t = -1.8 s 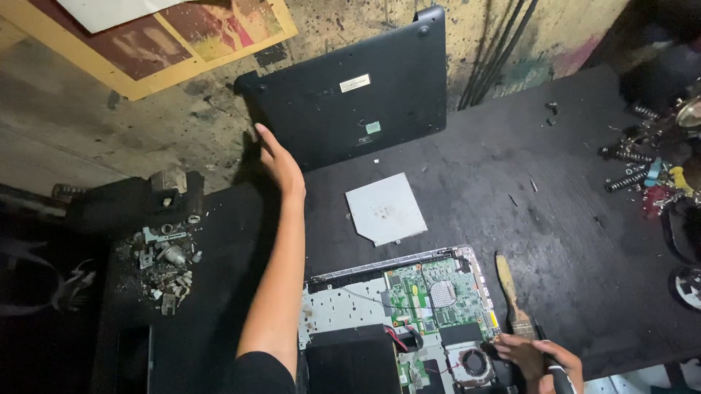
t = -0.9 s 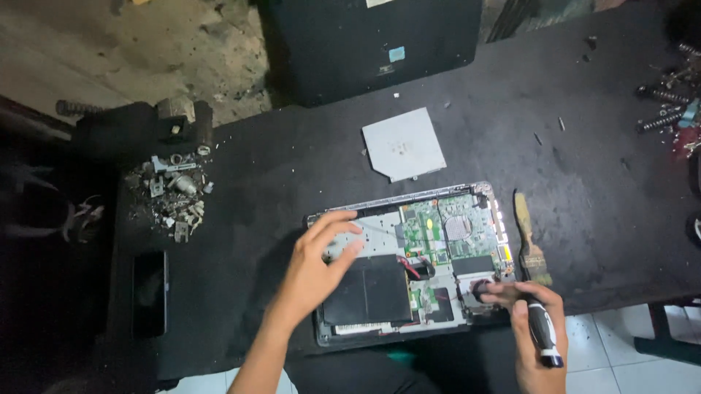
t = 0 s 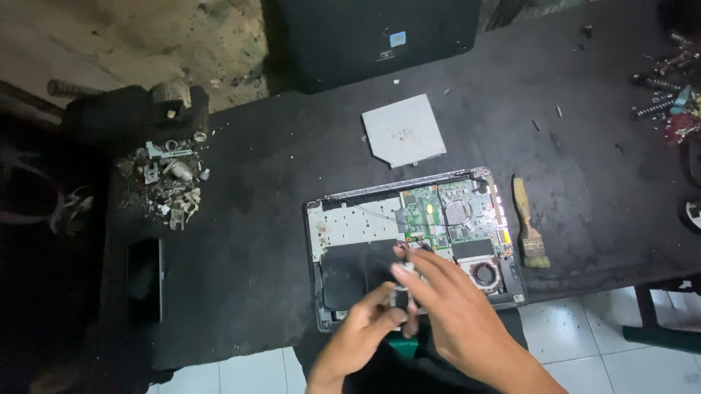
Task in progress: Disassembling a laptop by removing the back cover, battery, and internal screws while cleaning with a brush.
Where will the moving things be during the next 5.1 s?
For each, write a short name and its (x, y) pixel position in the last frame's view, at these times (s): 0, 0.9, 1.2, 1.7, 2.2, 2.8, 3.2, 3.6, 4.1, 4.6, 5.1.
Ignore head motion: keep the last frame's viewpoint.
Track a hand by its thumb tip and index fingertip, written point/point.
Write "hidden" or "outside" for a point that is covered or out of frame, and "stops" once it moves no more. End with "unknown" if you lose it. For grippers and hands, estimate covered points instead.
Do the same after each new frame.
black and white screwdriver: (403, 290) (335, 229) (337, 227) (337, 228) (337, 227) (334, 229) (334, 229) (331, 229) (372, 260) (525, 231) (521, 219)
left hand: (403, 310)/(411, 288) (344, 249)/(353, 251) (346, 249)/(356, 251) (346, 249)/(356, 251) (346, 249)/(355, 252) (343, 249)/(356, 253) (343, 248)/(354, 251) (342, 249)/(351, 249) (369, 287)/(378, 295) (356, 263)/(355, 249) (355, 251)/(349, 249)
right hand: (437, 303)/(395, 269) (419, 242)/(427, 237) (420, 242)/(427, 236) (422, 244)/(426, 237) (420, 247)/(424, 239) (421, 246)/(424, 239) (417, 252)/(423, 243) (415, 244)/(430, 250) (427, 287)/(424, 289) (518, 268)/(513, 236) (547, 250)/(509, 217)

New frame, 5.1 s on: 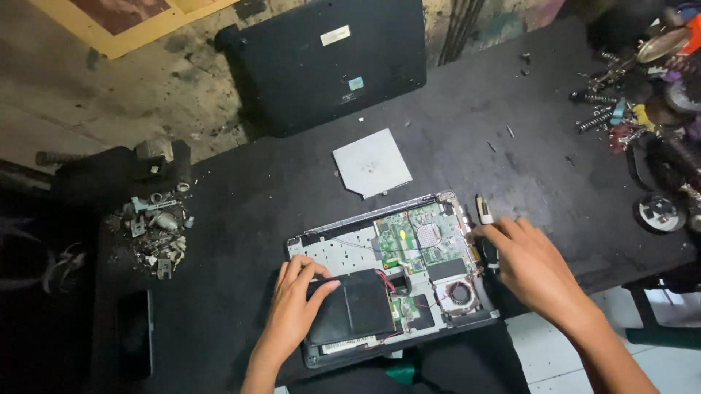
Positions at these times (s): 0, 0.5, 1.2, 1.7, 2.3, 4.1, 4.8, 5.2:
black and white screwdriver: (487, 235) (472, 233) stops
black laptop battery: (350, 306) (341, 295) (371, 279) (374, 266) (383, 268) (351, 263) (366, 267) (357, 268)
wooden-handled paintbrush: (481, 208) (481, 208) (475, 226) (540, 228) (385, 272) hidden hidden hidden
left hand: (334, 283)/(329, 281) (309, 279)/(310, 284) (314, 276)/(338, 260) (336, 287)/(340, 300) (386, 298)/(387, 288) (294, 292)/(325, 259) (308, 297)/(338, 262) (299, 294)/(333, 262)
right hand: (516, 263)/(476, 235) (497, 237)/(520, 243) (497, 240)/(509, 223) (564, 220)/(575, 221) (398, 257)/(395, 255) unknown

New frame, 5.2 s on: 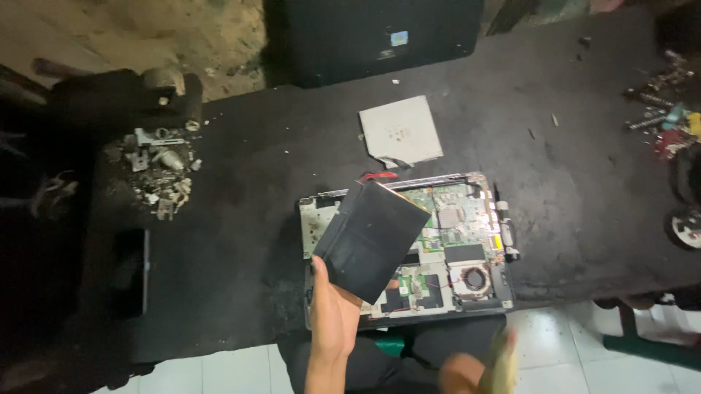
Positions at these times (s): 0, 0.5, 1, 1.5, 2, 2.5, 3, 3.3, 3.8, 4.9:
black laptop battery: (371, 240) (378, 271) (354, 252) (368, 239) (379, 225) (412, 238) (401, 245) (395, 243) (420, 263) (427, 275)
wooden-handled paintbrush: hidden (482, 241) (499, 264) (479, 272) (479, 335) (418, 345) (470, 278) (553, 279) (511, 285) (522, 298)
left hand: (316, 257)/(351, 229) (329, 270)/(343, 279) (305, 260)/(328, 242) (320, 258)/(342, 233) (382, 261)/(376, 251) (406, 274)/(376, 297) (400, 278)/(380, 282) (378, 270)/(366, 244) (369, 278)/(356, 248) (373, 288)/(373, 283)

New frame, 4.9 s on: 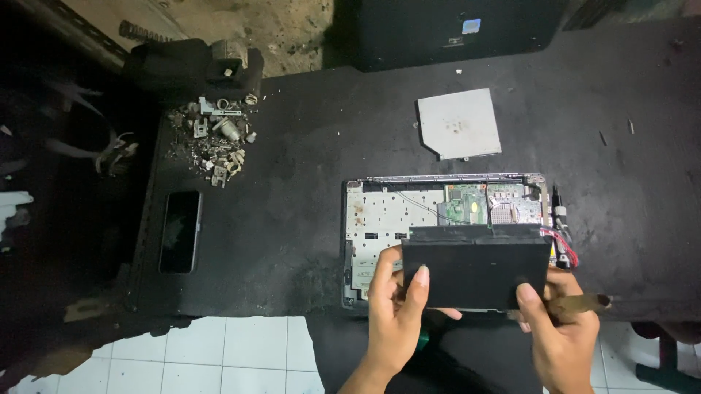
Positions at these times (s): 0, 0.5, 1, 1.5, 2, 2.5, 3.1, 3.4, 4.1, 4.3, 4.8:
black laptop battery: (475, 268) (478, 270) (480, 264) (481, 266) (452, 255) (449, 268) (468, 297) (455, 291) (451, 275) stops
wooden-handled paintbrush: (575, 304) (577, 305) (577, 299) (576, 303) (483, 356) (620, 295) (543, 297) (500, 300) (535, 278) (507, 327) (533, 330)
left hand: (423, 273)/(421, 268) (427, 270)/(425, 270) (428, 268)/(425, 256) (432, 264)/(427, 256) (466, 318)/(439, 216) (380, 246)/(461, 222) (400, 250)/(483, 247) (406, 248)/(479, 241) (413, 241)/(465, 231) (413, 242)/(459, 223) (397, 239)/(457, 223)
right hand: (523, 288)/(527, 288) (526, 288)/(527, 274) (527, 283)/(530, 277) (527, 286)/(530, 277) (452, 324)/(461, 299) (607, 295)/(571, 272) (482, 294)/(489, 288) (463, 307)/(477, 313) (496, 262)/(509, 275) (486, 305)/(494, 316) (494, 300)/(519, 327)

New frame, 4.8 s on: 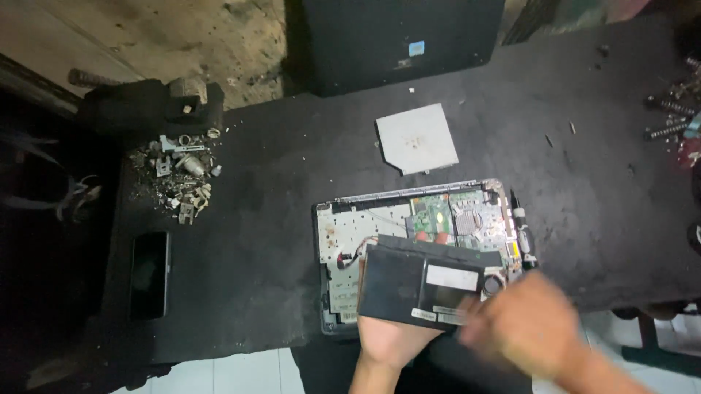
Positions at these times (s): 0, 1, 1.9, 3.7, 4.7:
black laptop battery: (425, 285) (427, 285) (407, 282) (428, 292) (491, 119)
wooden-handled paintbrush: (504, 334) (464, 316) (464, 356) (556, 212) (556, 212)
left hand: (369, 257)/(423, 235) (418, 291)/(438, 270) (356, 264)/(393, 232) (377, 278)/(406, 279) (393, 275)/(380, 232)
right hand: (468, 307)/(494, 331) (426, 300)/(435, 297) (438, 342)/(435, 334) (519, 267)/(507, 253) (517, 89)/(536, 113)

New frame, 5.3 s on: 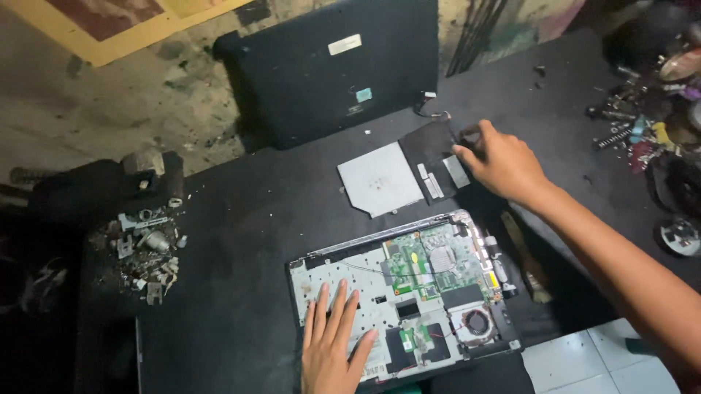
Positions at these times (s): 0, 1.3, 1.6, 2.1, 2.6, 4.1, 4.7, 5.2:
short thin black cable: (427, 260) (427, 260) (427, 260) (427, 260) (430, 260) (430, 253) (447, 88) (353, 190)
long thin black antenna wire: (366, 269) hidden hidden (356, 351) (361, 345) (364, 338) hidden hidden
left hand: (378, 332)/(359, 290) (377, 331)/(359, 290) (377, 331)/(360, 289) (359, 336)/(367, 316) (337, 335)/(358, 313) (348, 330)/(363, 315) (365, 335)/(350, 295) (356, 332)/(363, 308)
right hand: (456, 150)/(479, 147) (480, 256)/(451, 253) (433, 284)/(422, 274) (410, 387)/(382, 371) (453, 301)/(448, 291) (476, 293)/(441, 286) (473, 81)/(458, 62) (501, 302)/(493, 291)

